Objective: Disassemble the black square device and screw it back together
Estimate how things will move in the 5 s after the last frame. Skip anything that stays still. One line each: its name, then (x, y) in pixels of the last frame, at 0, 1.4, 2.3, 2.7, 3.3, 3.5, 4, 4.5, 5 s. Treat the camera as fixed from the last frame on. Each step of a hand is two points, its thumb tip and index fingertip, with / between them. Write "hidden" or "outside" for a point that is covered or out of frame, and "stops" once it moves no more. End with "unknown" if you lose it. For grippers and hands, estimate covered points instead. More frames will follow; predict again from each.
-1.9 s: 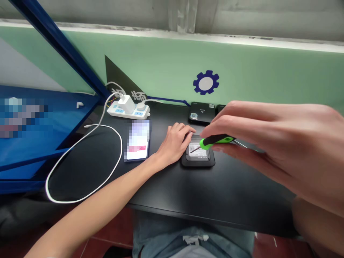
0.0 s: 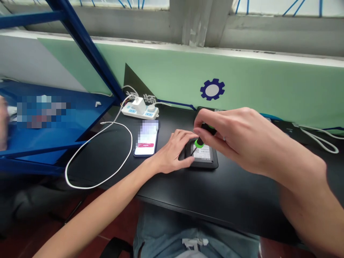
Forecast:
left hand: (196, 158)/(199, 138) (200, 171)/(202, 138) (201, 166)/(201, 139) (188, 147)/(194, 142) (199, 164)/(198, 141) (196, 169)/(201, 143) stops
right hand: (196, 130)/(205, 136) (196, 133)/(202, 137) (195, 131)/(201, 135) (195, 131)/(201, 134) (191, 130)/(212, 140) (194, 131)/(212, 142) (191, 133)/(206, 138) (192, 133)/(205, 139) (195, 135)/(201, 139)

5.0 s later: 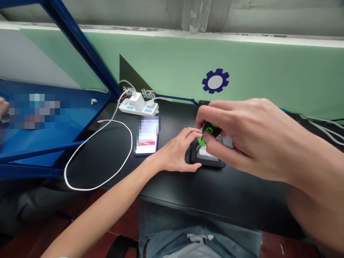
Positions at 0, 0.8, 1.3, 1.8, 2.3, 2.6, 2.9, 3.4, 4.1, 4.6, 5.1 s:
lime green and black screwdriver: (203, 140) (202, 141) (219, 129) (265, 136) (241, 119) (225, 120) (208, 118) (215, 116) (229, 131) (228, 133) (227, 136)
left hand: (200, 165)/(205, 140) (200, 166)/(205, 138) (200, 167)/(205, 138) (194, 135)/(197, 132) (197, 120)/(195, 112) (196, 122)/(196, 114) (193, 124)/(194, 115) (196, 124)/(198, 117) (199, 127)/(194, 131) (199, 122)/(199, 117) (198, 120)/(198, 122)
right hand: (202, 130)/(208, 135) (195, 131)/(209, 135) (219, 119)/(218, 123) (269, 138)/(253, 142) (231, 125)/(227, 126) (220, 123)/(214, 122) (201, 120)/(200, 113) (205, 118)/(206, 112) (230, 135)/(227, 131) (231, 137)/(227, 133) (230, 139)/(224, 133)

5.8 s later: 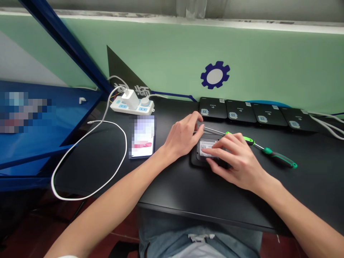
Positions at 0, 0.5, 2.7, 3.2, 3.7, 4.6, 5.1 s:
left hand: (201, 126)/(202, 125) (203, 129)/(203, 127) (200, 116)/(195, 132) (199, 123)/(201, 122) (199, 128)/(201, 128) (200, 129)/(203, 127) (199, 127)/(202, 124)
right hand: (210, 157)/(204, 153) (201, 161)/(199, 156) unknown

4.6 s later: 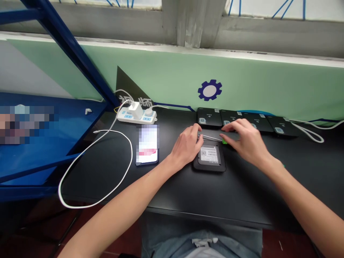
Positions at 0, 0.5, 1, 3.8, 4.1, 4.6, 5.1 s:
left hand: (199, 135)/(202, 134) (198, 134)/(200, 132) (203, 127)/(195, 141) (174, 217)/(185, 215) (214, 244)/(211, 231) unknown

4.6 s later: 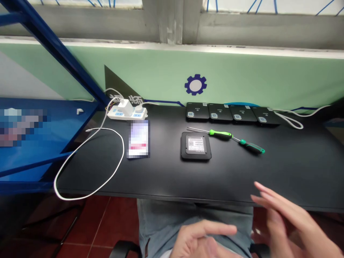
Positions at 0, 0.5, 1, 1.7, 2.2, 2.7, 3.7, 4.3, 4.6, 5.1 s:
black square device with white label: (196, 145) (196, 145) (196, 145) (192, 154) (192, 154) (192, 154) (192, 154) (192, 155) (192, 170) (194, 165)

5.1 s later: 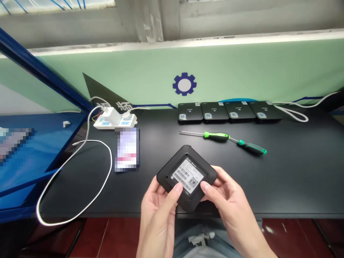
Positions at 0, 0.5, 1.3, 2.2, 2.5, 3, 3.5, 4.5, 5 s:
black square device with white label: (187, 177) (192, 183) (193, 183) (194, 177) (194, 177) (194, 177) (194, 175) (193, 171) (192, 170)
left hand: (183, 182)/(176, 170) (193, 195)/(177, 175) (194, 197)/(174, 175) (201, 198)/(172, 162) (202, 198)/(173, 161) (203, 199)/(174, 161) (197, 194)/(175, 160) (194, 189)/(174, 155) (193, 189)/(175, 155)
right hand: (202, 180)/(199, 170) (207, 181)/(203, 170) (204, 183)/(204, 167) (204, 172)/(205, 160) (203, 172)/(205, 159) (203, 171)/(203, 159) (205, 171)/(206, 157) (206, 168)/(207, 153) (206, 169)/(206, 153)

